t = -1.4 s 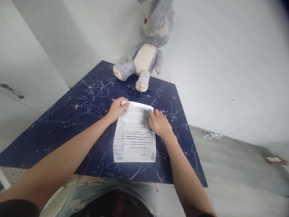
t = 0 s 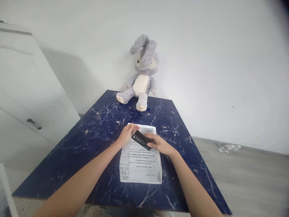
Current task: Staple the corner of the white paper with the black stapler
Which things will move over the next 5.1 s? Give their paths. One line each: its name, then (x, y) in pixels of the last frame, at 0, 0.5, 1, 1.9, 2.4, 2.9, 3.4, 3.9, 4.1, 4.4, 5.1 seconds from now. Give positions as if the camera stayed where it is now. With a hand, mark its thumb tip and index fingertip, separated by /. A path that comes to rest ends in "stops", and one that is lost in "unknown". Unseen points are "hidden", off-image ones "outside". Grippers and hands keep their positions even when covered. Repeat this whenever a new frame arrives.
black stapler: (143, 140) (143, 135) (140, 131) (142, 138) (141, 139) (144, 139) stops
long strip of staples: hidden hidden hidden hidden hidden hidden hidden (129, 133) (129, 133) (128, 125) (128, 132)
left hand: (134, 122)/(139, 129) (129, 120)/(134, 123) (134, 125)/(137, 124) (136, 126)/(137, 123) (143, 139)/(144, 131) (116, 123)/(120, 122) (134, 129)/(135, 128) (134, 136)/(136, 136) (135, 136)/(136, 136) (132, 126)/(133, 123) (135, 136)/(136, 131)
right hand: (145, 143)/(142, 140) (146, 140)/(140, 132) (146, 136)/(137, 132) (143, 140)/(141, 131) (145, 139)/(138, 136) (167, 131)/(165, 130) (160, 129)/(157, 125) (144, 141)/(142, 135) stops

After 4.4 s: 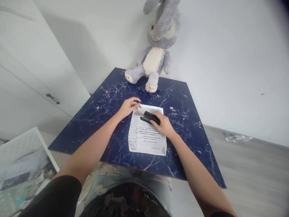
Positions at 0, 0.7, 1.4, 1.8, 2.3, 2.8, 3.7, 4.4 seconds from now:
white printed paper: (147, 130) (147, 130) (147, 130) (147, 130) (147, 130) (147, 130) (139, 130) (140, 134)
black stapler: (150, 118) (150, 118) (150, 118) (150, 118) (148, 117) (154, 126) (136, 123) (136, 123)
long strip of staples: (136, 104) (136, 110) (137, 112) (135, 112) (136, 110) hidden hidden hidden
left hand: (140, 105)/(141, 102) (142, 114)/(144, 110) (141, 117)/(143, 115) (139, 117)/(143, 114) (142, 118)/(144, 111) (134, 97)/(137, 104) (102, 90)/(107, 96) (116, 90)/(118, 96)
right hand: (151, 121)/(150, 115) (151, 121)/(150, 115) (151, 121)/(150, 114) (152, 121)/(151, 114) (148, 121)/(148, 114) (155, 130)/(155, 123) (130, 109)/(133, 101) (141, 111)/(138, 106)

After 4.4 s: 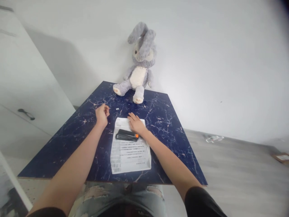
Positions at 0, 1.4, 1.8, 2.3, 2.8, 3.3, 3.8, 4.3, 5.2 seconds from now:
white printed paper: (130, 146) (138, 156) (137, 148) (136, 150) (133, 153) (131, 153) (133, 154) (133, 149) (133, 150)
black stapler: (127, 136) (151, 118) (149, 122) (146, 121) (143, 121) (143, 124) (142, 127) (156, 123) (142, 137)
long strip of staples: hidden (132, 124) (128, 120) (129, 121) (129, 121) (130, 121) (131, 122) (129, 120) (127, 118)
left hand: (105, 104)/(107, 110) (136, 125)/(137, 125) (132, 120)/(133, 120) (133, 121)/(134, 121) (133, 121)/(135, 122) (134, 121)/(135, 122) (134, 123)/(135, 123) (131, 120)/(133, 120) (132, 125)/(137, 126)
right hand: (130, 122)/(127, 118) (151, 114)/(152, 109) (146, 120)/(147, 114) (146, 126)/(142, 121) (144, 125)/(141, 121) (141, 128)/(142, 123) (141, 132)/(142, 126) (152, 122)/(151, 119) (146, 140)/(146, 138)

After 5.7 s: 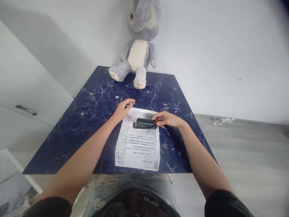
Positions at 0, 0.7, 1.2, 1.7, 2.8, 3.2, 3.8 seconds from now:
black stapler: (145, 124) (148, 116) (148, 108) (146, 117) stops
long strip of staples: (127, 105) hidden hidden hidden hidden (123, 103) (129, 112)
left hand: (133, 104)/(136, 102) (130, 98)/(134, 103) (132, 100)/(134, 101) (140, 112)/(140, 110) (117, 102)/(121, 101) (127, 102)/(129, 100) (136, 116)/(134, 114)
right hand: (156, 125)/(152, 123) (150, 119)/(143, 114) (153, 113)/(148, 108) (145, 117)/(146, 108) (165, 107)/(165, 106) (144, 121)/(143, 112) (146, 121)/(143, 113)

